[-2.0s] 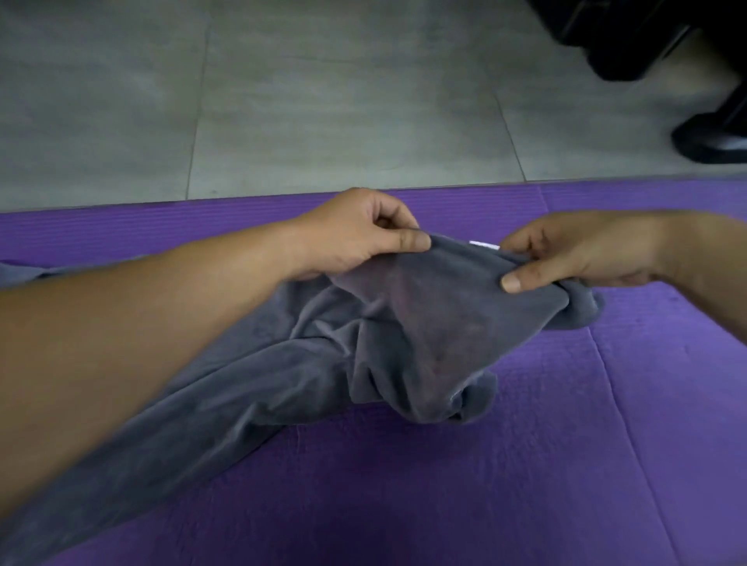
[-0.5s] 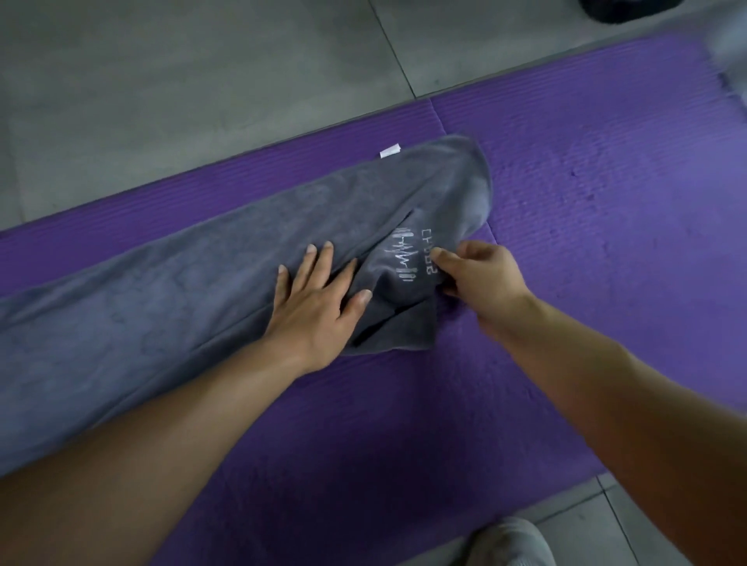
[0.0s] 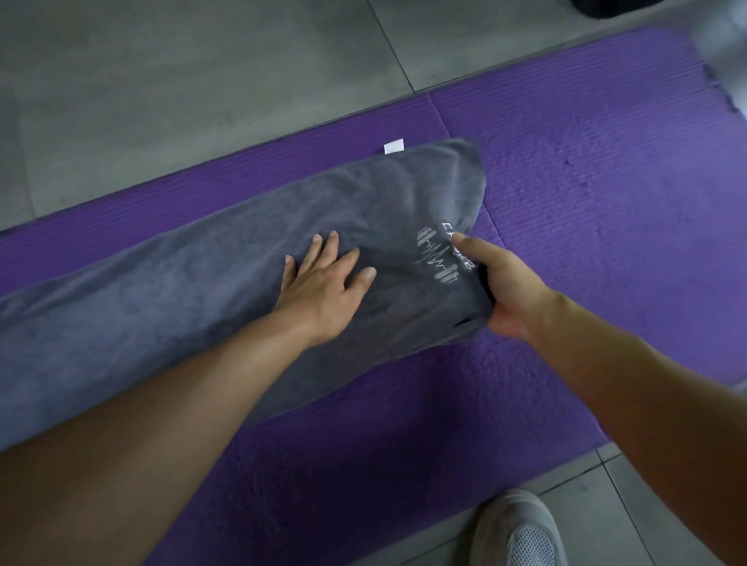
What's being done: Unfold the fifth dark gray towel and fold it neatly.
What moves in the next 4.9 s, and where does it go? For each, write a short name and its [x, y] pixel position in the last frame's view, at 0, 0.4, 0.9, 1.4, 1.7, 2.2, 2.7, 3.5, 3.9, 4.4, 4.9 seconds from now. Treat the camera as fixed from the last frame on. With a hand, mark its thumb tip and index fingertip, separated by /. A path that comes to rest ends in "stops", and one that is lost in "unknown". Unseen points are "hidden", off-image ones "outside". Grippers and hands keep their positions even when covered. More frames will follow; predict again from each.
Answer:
dark gray towel: [158, 327] [201, 327] [233, 324] [231, 319] [229, 329] [256, 344] [265, 318] [235, 333] [231, 340] [222, 334] [196, 344]
left hand: [368, 267]/[354, 245] [376, 278]/[354, 243] [391, 288]/[352, 245] [392, 288]/[355, 245] [374, 274]/[350, 240] [277, 195]/[270, 186] [290, 165]/[280, 154] [245, 254]/[240, 233] [28, 283]/[30, 271] outside/[2, 251] outside
right hand: [445, 244]/[424, 255] [509, 271]/[476, 270] [546, 268]/[582, 282] [551, 300]/[574, 321] [534, 257]/[549, 256] [458, 151]/[473, 155] [458, 99]/[468, 92] [363, 247]/[369, 226] [184, 201]/[185, 184] [188, 188]/[188, 187] [25, 271]/[31, 255]

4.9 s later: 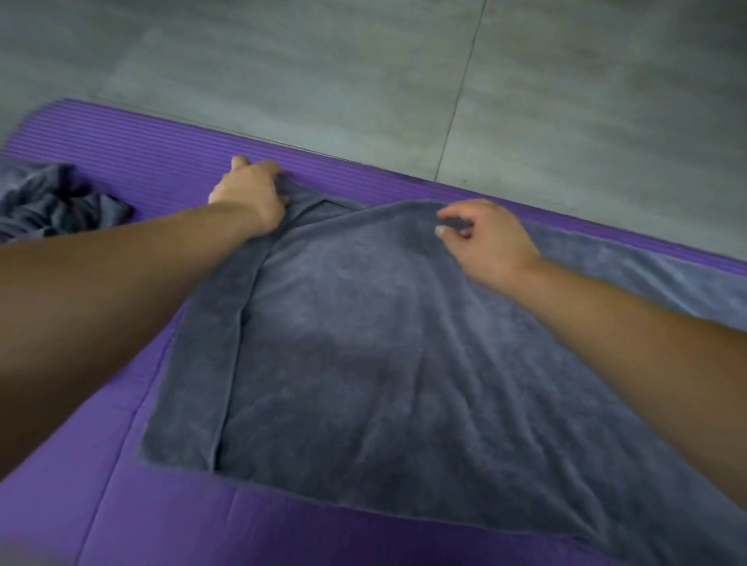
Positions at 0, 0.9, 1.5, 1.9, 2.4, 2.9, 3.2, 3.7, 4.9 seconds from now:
dark gray towel: [508, 379] [423, 368] [402, 356] [393, 348] [418, 374] [621, 422] [705, 411] [737, 421] outside
left hand: [282, 198]/[278, 174] [195, 332]/[186, 311] [137, 434]/[129, 438] [109, 473]/[108, 460] [113, 487]/[126, 473] outside outside outside outside
right hand: [439, 228]/[440, 215] [323, 190]/[324, 177] [268, 160]/[276, 157] [238, 146]/[244, 150] [248, 114]/[270, 136] [611, 174]/[614, 159] outside outside [569, 250]/[574, 221]

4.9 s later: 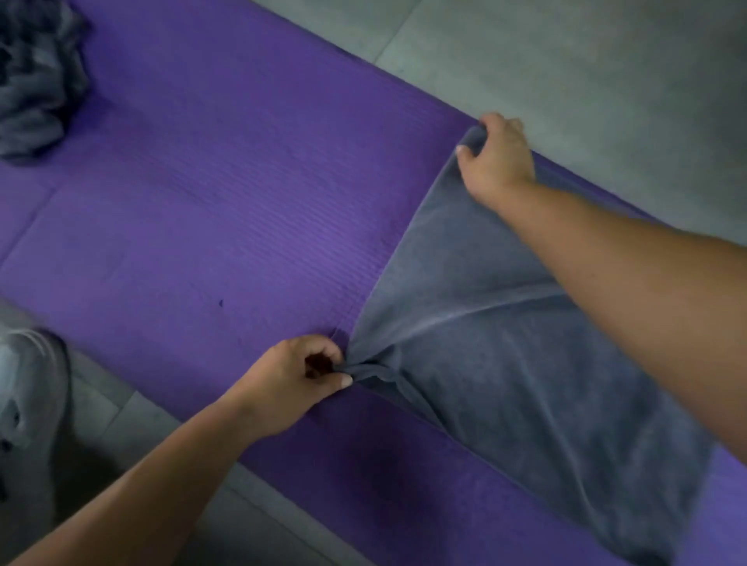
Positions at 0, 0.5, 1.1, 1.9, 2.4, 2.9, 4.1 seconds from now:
dark gray towel: [525, 344] [459, 304] [347, 261] [338, 250] [329, 249] [323, 266] [330, 264]
left hand: [347, 379]/[337, 377] [259, 338]/[257, 345] [143, 307]/[136, 304] [131, 299]/[106, 290] [158, 256]/[165, 270] [133, 278]/[131, 290] [153, 282]/[117, 304]
right hand: [461, 146]/[480, 124] [427, 106]/[443, 115] [311, 46]/[315, 49] [304, 81]/[312, 59] [287, 85]/[305, 27] [289, 210]/[290, 171] [282, 164]/[286, 140]

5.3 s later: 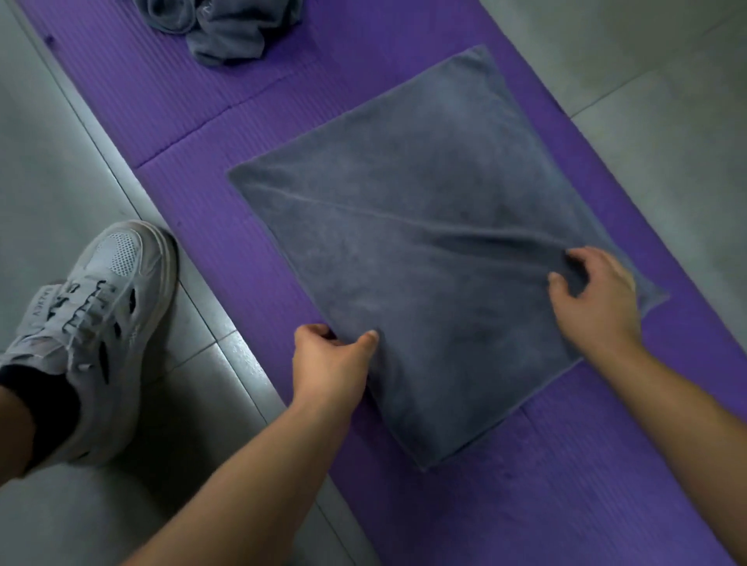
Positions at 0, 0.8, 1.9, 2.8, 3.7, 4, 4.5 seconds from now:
dark gray towel: [444, 251] [451, 258] [448, 267] [456, 266] [496, 330] [489, 332] [487, 338]
left hand: [382, 325]/[345, 329] [416, 367]/[386, 366] [389, 365]/[339, 364] [265, 192]/[258, 199] [462, 498]/[451, 495] [435, 501]/[427, 500] [421, 368]/[410, 315]
right hand: [553, 276]/[567, 260] [617, 300]/[630, 308] [504, 328]/[511, 308] [471, 82]/[469, 78] [636, 318]/[627, 303] [621, 342]/[615, 327] [497, 310]/[510, 262]

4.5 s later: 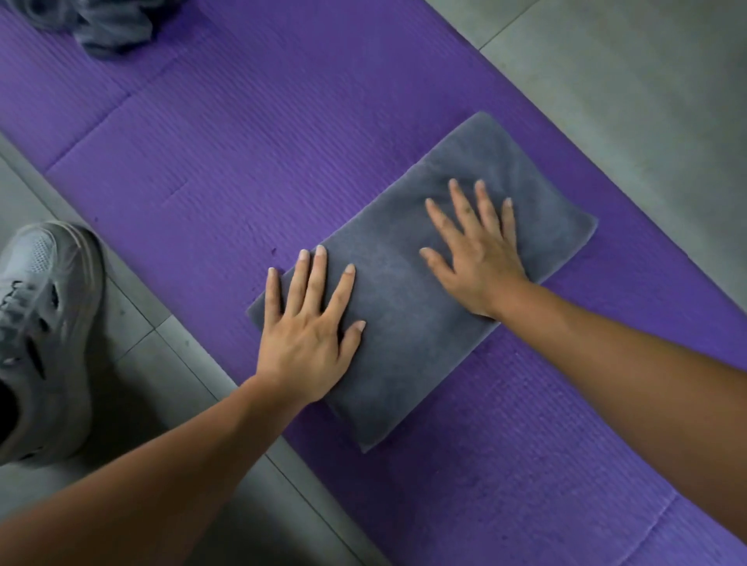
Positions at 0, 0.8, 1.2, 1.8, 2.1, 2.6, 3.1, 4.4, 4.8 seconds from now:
dark gray towel: [420, 280] [423, 284] [391, 236] [403, 218] [407, 220] [402, 228] [408, 224] [481, 224] [608, 228]
left hand: [358, 319]/[342, 271] [298, 279]/[286, 266] [253, 240]/[247, 246] [353, 333]/[333, 334] [356, 306]/[343, 292] [379, 301]/[347, 243] [378, 301]/[348, 245] [519, 152]/[501, 171] [613, 224]/[661, 104]
right hand: [425, 250]/[433, 202] [441, 165]/[435, 150] [427, 107]/[422, 98] [496, 149]/[500, 148] [481, 192]/[500, 172] [403, 210]/[412, 166] [448, 161]/[479, 120] [566, 215]/[606, 183] [583, 263]/[703, 175]

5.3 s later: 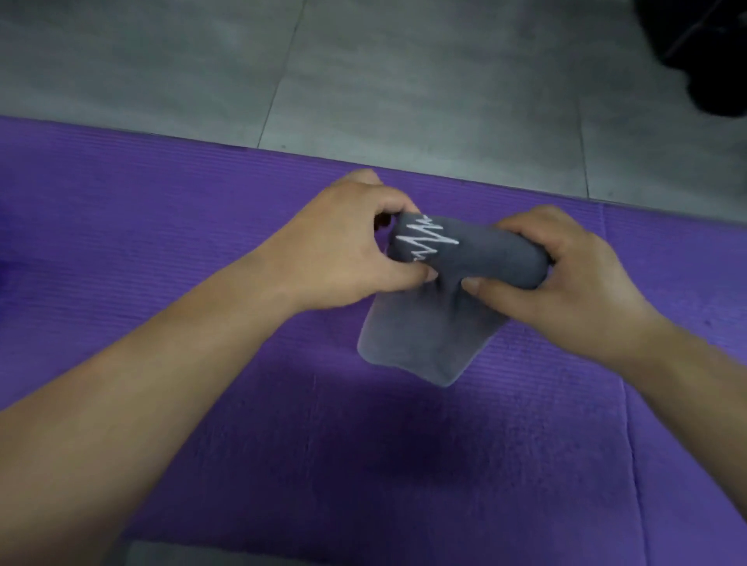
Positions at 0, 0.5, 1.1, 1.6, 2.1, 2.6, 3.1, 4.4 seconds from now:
dark gray towel: [449, 286] [456, 300] [438, 300] [439, 311] [435, 310] [432, 311] [434, 311] [449, 255]
left hand: [435, 273]/[424, 238] [442, 213]/[427, 245] [427, 278]/[405, 255] [421, 270]/[409, 271] [409, 277]/[403, 221] [421, 294]/[412, 241] [438, 265]/[407, 248] [441, 258]/[434, 200]
right hand: [468, 288]/[479, 253] [499, 227]/[480, 237] [440, 279]/[451, 265] [462, 281]/[466, 293] [458, 275]/[485, 231] [437, 284]/[436, 250] [456, 254]/[461, 250] [473, 276]/[492, 185]

